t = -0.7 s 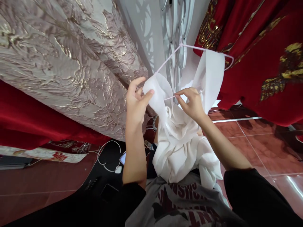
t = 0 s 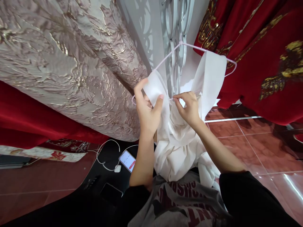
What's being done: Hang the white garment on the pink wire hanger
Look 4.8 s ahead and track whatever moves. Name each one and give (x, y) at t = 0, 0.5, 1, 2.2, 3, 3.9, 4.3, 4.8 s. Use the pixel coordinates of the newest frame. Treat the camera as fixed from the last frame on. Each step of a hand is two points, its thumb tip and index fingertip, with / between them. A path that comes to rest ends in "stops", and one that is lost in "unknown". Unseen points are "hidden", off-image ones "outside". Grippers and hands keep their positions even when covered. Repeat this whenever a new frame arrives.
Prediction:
white garment: (182, 139) (180, 137) (180, 134) (181, 137) (179, 138) (186, 134) stops
left hand: (165, 94)/(148, 78) (126, 112)/(121, 106) (145, 104)/(149, 103) (149, 98)/(150, 100) (151, 80)/(143, 76) (144, 79)/(147, 75) (146, 79)/(151, 78) (150, 81)/(153, 79)
right hand: (175, 99)/(173, 100) (175, 101)/(172, 102) (219, 86)/(221, 77) unknown

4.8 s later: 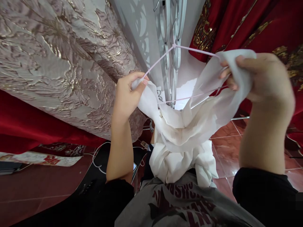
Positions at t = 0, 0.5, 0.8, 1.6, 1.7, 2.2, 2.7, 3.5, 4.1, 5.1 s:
white garment: (184, 136) (177, 134) (178, 136) (177, 139) (177, 139) (178, 137) (178, 138) (179, 140) (177, 138) (179, 135)
pink wire hanger: (179, 73) (173, 70) (173, 71) (175, 74) (175, 75) (176, 75) (176, 75) (175, 74) (171, 74) (173, 75)
left hand: (146, 84)/(148, 82) (139, 78)/(137, 75) (132, 97)/(130, 90) (147, 99)/(148, 104) (147, 98)/(148, 101) (139, 95)/(141, 96) (143, 96)/(140, 95) (155, 93)/(154, 91) (140, 107)/(142, 103) (144, 103)/(144, 106)
right hand: (231, 57)/(223, 68) (209, 84)/(218, 74) (171, 96)/(168, 92) (172, 104)/(173, 106) (172, 104)/(173, 106) (174, 104)/(175, 106) (173, 105)/(174, 107) (173, 104)/(174, 106) (169, 107)/(170, 109) (254, 63)/(253, 68)

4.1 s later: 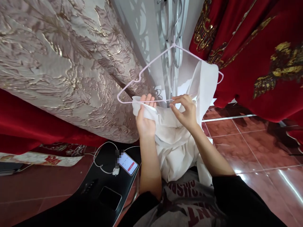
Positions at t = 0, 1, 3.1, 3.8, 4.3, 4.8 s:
pink wire hanger: (173, 72) (175, 73) (177, 70) (177, 71) (177, 66) (179, 68)
left hand: (142, 105)/(144, 101) (146, 101)/(146, 105) (145, 82)/(135, 92) (145, 77)/(136, 92) (145, 90)/(137, 81) (159, 100)/(153, 93)
right hand: (171, 105)/(172, 107) (258, 60)/(256, 64) (230, 54)/(220, 58) (222, 55)/(223, 76) (219, 64)/(223, 58) (172, 97)/(170, 96)

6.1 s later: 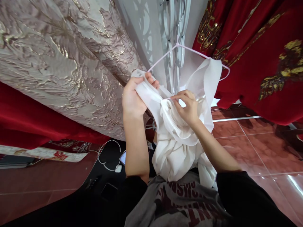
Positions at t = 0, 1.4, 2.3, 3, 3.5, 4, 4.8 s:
pink wire hanger: (180, 71) (178, 72) (179, 73) (186, 71) (191, 70) (184, 71) (183, 72)
left hand: (141, 73)/(149, 78) (124, 103)/(137, 98) (120, 99)/(134, 108) (131, 102)/(140, 108) (134, 102)/(144, 109) (123, 104)/(130, 103) (142, 77)/(149, 82)
right hand: (174, 99)/(171, 100) (177, 101)/(171, 101) (219, 70)/(222, 77) (238, 83)/(230, 80) (204, 94)/(197, 94) (190, 96)/(186, 96) (188, 98)/(184, 101)

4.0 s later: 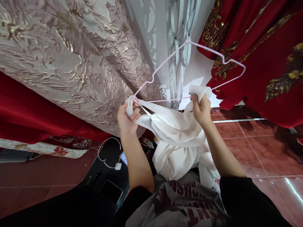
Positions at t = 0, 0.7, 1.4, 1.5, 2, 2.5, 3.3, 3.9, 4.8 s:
white garment: (180, 137) (179, 135) (186, 133) (188, 132) (184, 133) (182, 132) (185, 134) (183, 135) (187, 133)
pink wire hanger: (189, 69) (189, 70) (185, 68) (185, 68) (184, 69) (184, 64) (186, 67) (187, 68) (180, 70)
left hand: (126, 101)/(134, 100) (148, 74)/(154, 80) unknown
right hand: (194, 96)/(190, 95) (192, 98)/(188, 100) (252, 69)/(250, 66) (245, 59)/(239, 59) (235, 56)/(222, 78) (232, 56)/(229, 71) (179, 93)/(176, 95) (181, 96)/(178, 98) (206, 67)/(211, 75)

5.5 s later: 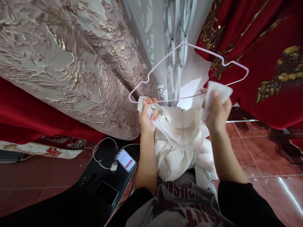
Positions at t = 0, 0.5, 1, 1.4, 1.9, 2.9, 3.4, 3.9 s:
white garment: (182, 139) (179, 140) (178, 138) (178, 138) (178, 138) (182, 135) (181, 133) (179, 133)
pink wire hanger: (186, 71) (189, 71) (189, 71) (191, 71) (189, 72) (183, 70) (182, 69) (181, 66)
left hand: (145, 97)/(151, 103) (149, 107)/(157, 108) (136, 91)/(147, 86) (132, 102)/(146, 105) (150, 71)/(146, 76) (144, 77)/(144, 87) (146, 74)/(141, 86) (147, 79)/(144, 85)
right hand: (217, 90)/(208, 91) (188, 99)/(185, 103) (189, 100)/(187, 105) (189, 99)/(187, 105) (187, 101)/(183, 104) (230, 47)/(213, 62) unknown

